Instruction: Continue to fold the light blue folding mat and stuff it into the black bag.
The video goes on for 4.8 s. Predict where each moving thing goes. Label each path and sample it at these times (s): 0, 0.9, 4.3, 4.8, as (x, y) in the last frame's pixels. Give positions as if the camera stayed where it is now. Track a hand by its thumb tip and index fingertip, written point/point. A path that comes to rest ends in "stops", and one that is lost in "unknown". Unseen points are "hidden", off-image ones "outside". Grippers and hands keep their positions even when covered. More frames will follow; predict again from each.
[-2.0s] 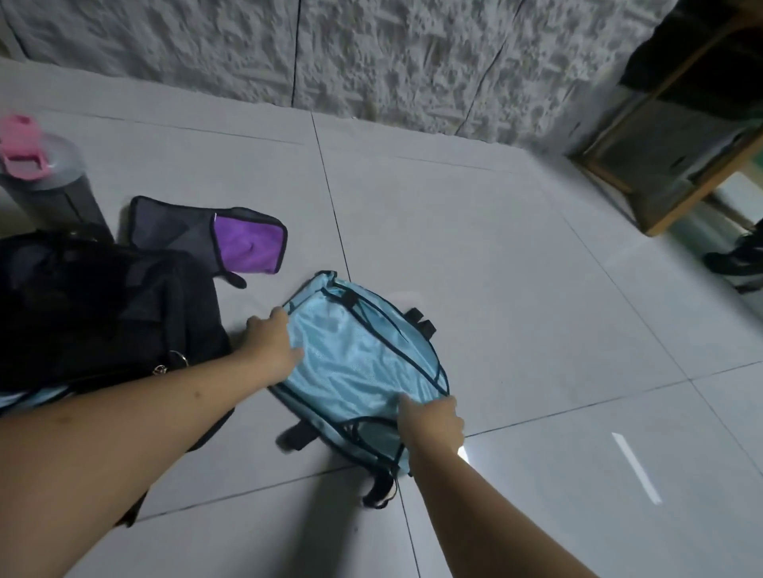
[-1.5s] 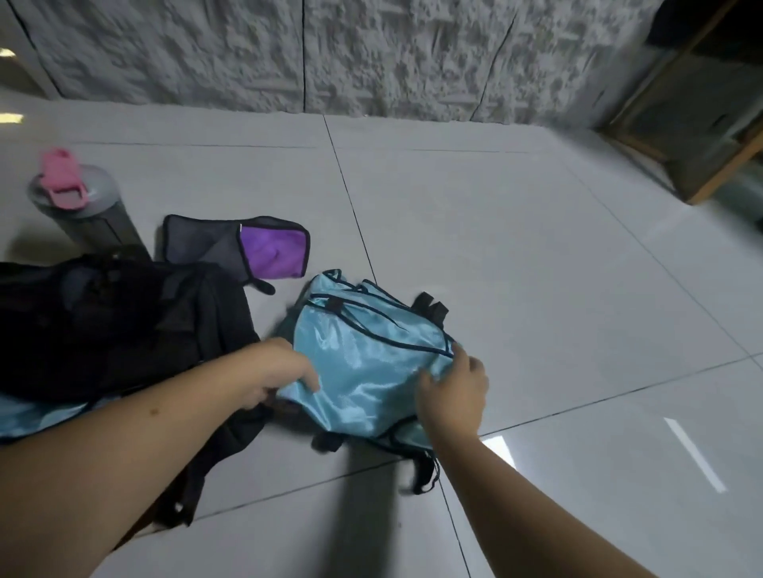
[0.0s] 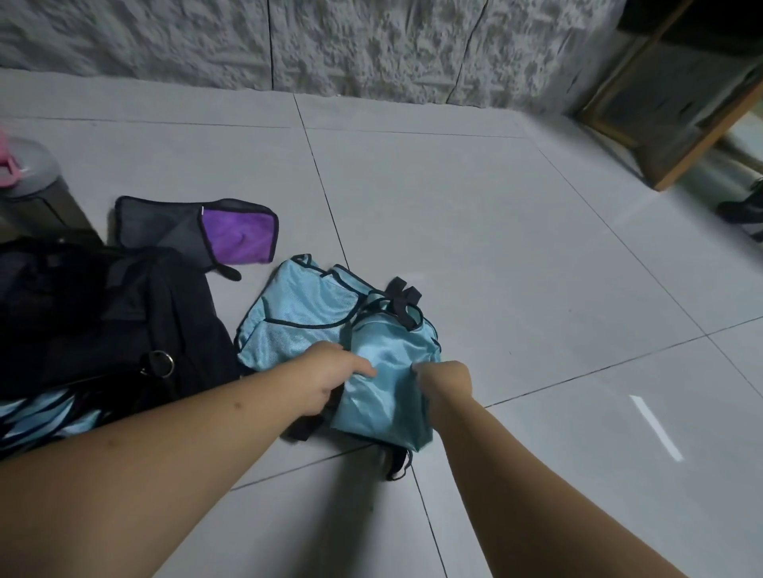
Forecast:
light blue folding mat: (387, 375) (168, 373) (17, 436) (17, 436)
light blue folding mat: (298, 319) (298, 319) (298, 319) (341, 353)
black bag: (107, 340) (107, 340) (0, 363) (60, 364)
left hand: (381, 382)/(367, 368) (110, 401)/(168, 330) (193, 355)/(225, 354) (295, 340)/(264, 313)
right hand: (417, 370)/(422, 379) (197, 359)/(202, 347) (221, 377)/(255, 405) (390, 375)/(403, 386)

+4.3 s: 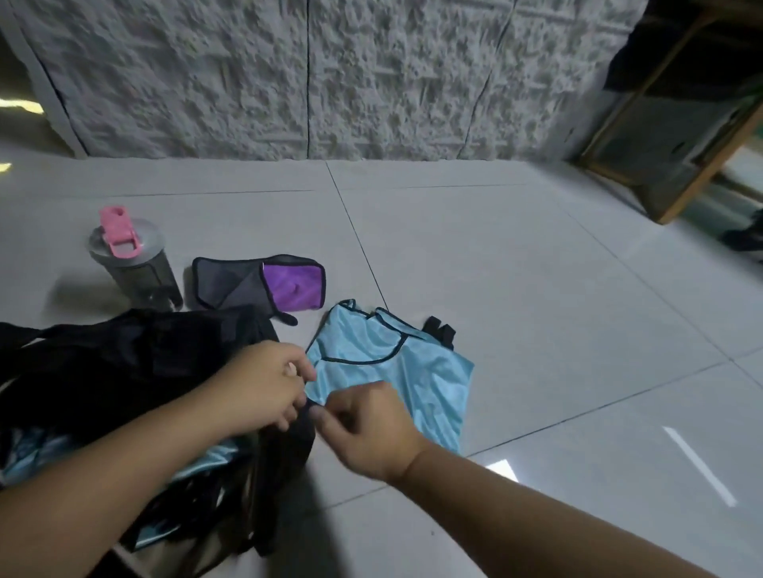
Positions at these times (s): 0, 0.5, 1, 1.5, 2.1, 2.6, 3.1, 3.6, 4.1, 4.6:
light blue folding mat: (399, 367) (400, 384) (418, 407) (432, 417) (412, 422) (359, 439) (367, 427) (357, 427) (356, 408) (241, 420)
black bag: (143, 399) (191, 398) (191, 398) (191, 398) (191, 398) (191, 398) (191, 398) (191, 398) (191, 398) (85, 471)
left hand: (288, 388)/(314, 387) (352, 376)/(322, 353) (359, 424)/(345, 391) (387, 442)/(393, 410) (390, 463)/(387, 451) (324, 351)/(334, 363) (355, 393)/(354, 363) (334, 403)/(330, 368) (317, 361)/(322, 349) (95, 459)/(147, 402)
right hand: (316, 405)/(343, 429) (438, 406)/(450, 416) (471, 407)/(475, 418) (481, 404)/(480, 411) (442, 399)/(441, 395) (330, 370)/(332, 385) (392, 418)/(397, 419) (356, 419)/(356, 407) (384, 417)/(365, 404) (285, 441)/(248, 411)

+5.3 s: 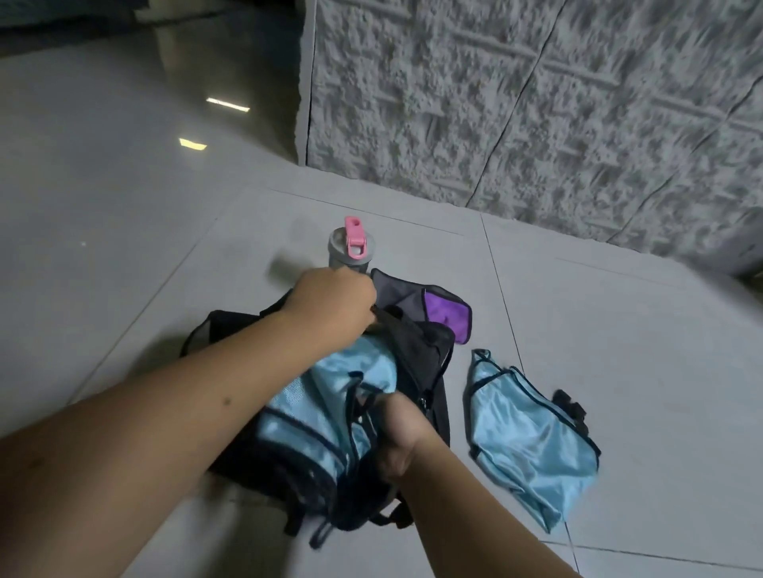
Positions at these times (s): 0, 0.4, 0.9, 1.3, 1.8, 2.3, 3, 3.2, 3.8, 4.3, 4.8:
light blue folding mat: (328, 405) (346, 382) (345, 376) (361, 374) (373, 408) stops
light blue folding mat: (531, 439) (531, 439) (531, 439) (531, 439) (531, 439) (524, 440) (543, 456) (548, 462) (546, 484) (542, 477) (500, 463)
black bag: (316, 417) (315, 420) (309, 419) (290, 423) (323, 405) (390, 387) stops
left hand: (365, 308)/(352, 309) (382, 312)/(358, 308) (381, 315)/(355, 320) (379, 320)/(348, 322) (417, 355)/(416, 326) (505, 444)/(509, 425) (535, 429)/(498, 428) (528, 452)/(517, 442) (513, 501)/(497, 494) (503, 509)/(517, 496) (471, 429)/(462, 428)
right hand: (350, 414)/(326, 402) (355, 381)/(354, 368) (296, 405)/(294, 405) (293, 418)/(285, 358) (336, 424)/(321, 405) (579, 488)/(579, 481) (608, 485)/(585, 471) (611, 496)/(587, 483) (586, 508)/(597, 522) (593, 459)/(590, 467) (495, 453)/(486, 447)

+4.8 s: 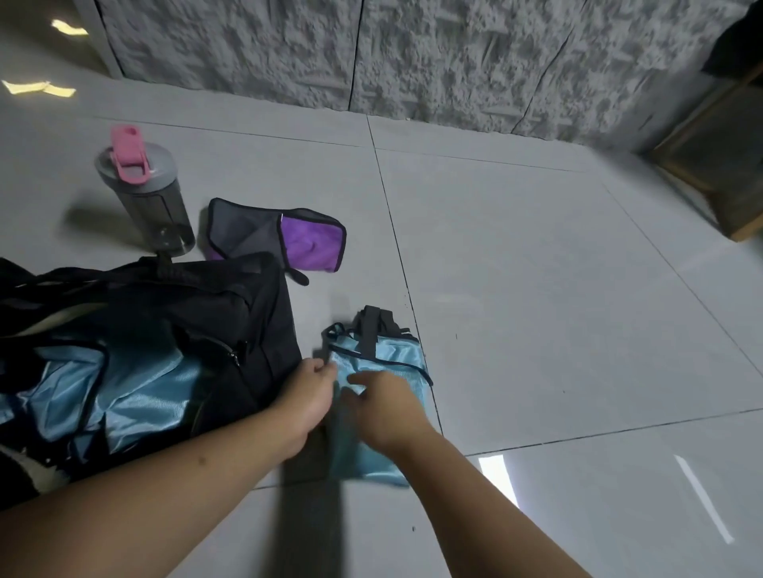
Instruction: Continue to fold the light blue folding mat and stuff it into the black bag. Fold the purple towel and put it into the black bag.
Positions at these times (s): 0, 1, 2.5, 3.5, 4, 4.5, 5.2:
light blue folding mat: (376, 393) (355, 409) (8, 445) (192, 355) (82, 400) stops
black bag: (143, 364) (143, 364) (71, 379) (97, 381) (119, 391) (137, 379) (58, 392)
purple and gray towel: (277, 236) (277, 236) (277, 236) (277, 236) (277, 236) (270, 230) (211, 206)
left hand: (336, 366)/(332, 366) (357, 403)/(362, 382) (51, 259)/(88, 241) (160, 338)/(174, 312) (176, 369)/(193, 344) (184, 361)/(161, 371) (164, 353)/(167, 367)
right hand: (346, 390)/(347, 383) (393, 366)/(368, 377) (94, 354)/(53, 362) (161, 346)/(168, 344) (291, 268)/(285, 271) (253, 256)/(268, 262) (222, 99)/(207, 83)

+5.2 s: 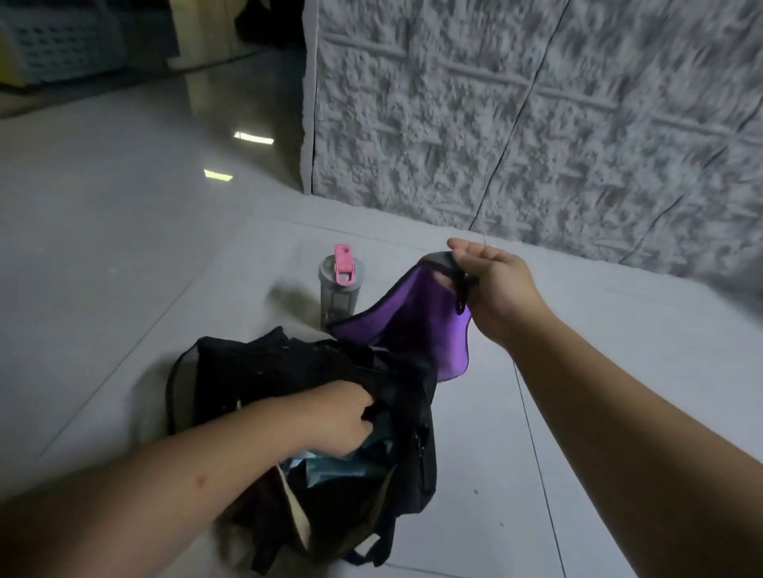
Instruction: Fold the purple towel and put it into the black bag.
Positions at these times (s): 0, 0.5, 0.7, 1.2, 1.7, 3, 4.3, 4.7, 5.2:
black bag: (310, 435) outside stops
purple and gray towel: (417, 319) (419, 260) (390, 285) (324, 196) (382, 238) (406, 167) (412, 215) (411, 192) (411, 227)
left hand: (371, 422)/(367, 433) (414, 190)/(404, 205) (405, 138)/(430, 173) (292, 44)/(329, 94) (283, 158)/(354, 105) (278, 87)/(289, 36) (267, 107)/(273, 92) (265, 84)/(274, 44) (293, 85)/(227, 49)
right hand: (454, 260)/(447, 250) (465, 137)/(455, 85) (477, 110)/(493, 29) (496, 245)/(452, 314) (534, 215)/(493, 234) (621, 139)/(614, 93) (614, 180)/(610, 166) (633, 167)/(615, 138) (616, 147)/(617, 159)

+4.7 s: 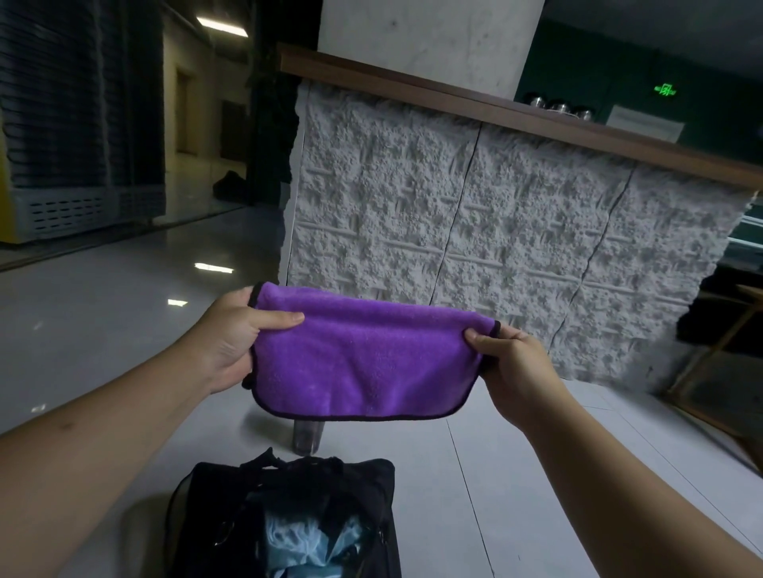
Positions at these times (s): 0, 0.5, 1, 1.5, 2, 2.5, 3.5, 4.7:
purple and gray towel: (367, 355) (368, 372) (373, 384) (361, 390) (350, 399) (328, 434) (350, 418) (307, 558)
left hand: (308, 324)/(305, 298) (312, 312)/(282, 297) (342, 311)/(337, 310) (361, 308)/(370, 317) (346, 358)/(363, 321) (337, 384)/(362, 352) (320, 371)/(333, 375) (285, 571)/(280, 558)
right hand: (463, 342)/(456, 327) (455, 333)/(456, 339) (413, 331)/(404, 341) (372, 329)/(347, 355) (396, 383)/(394, 374) (390, 421)/(379, 410) (373, 411)/(364, 407) (339, 560)/(336, 558)

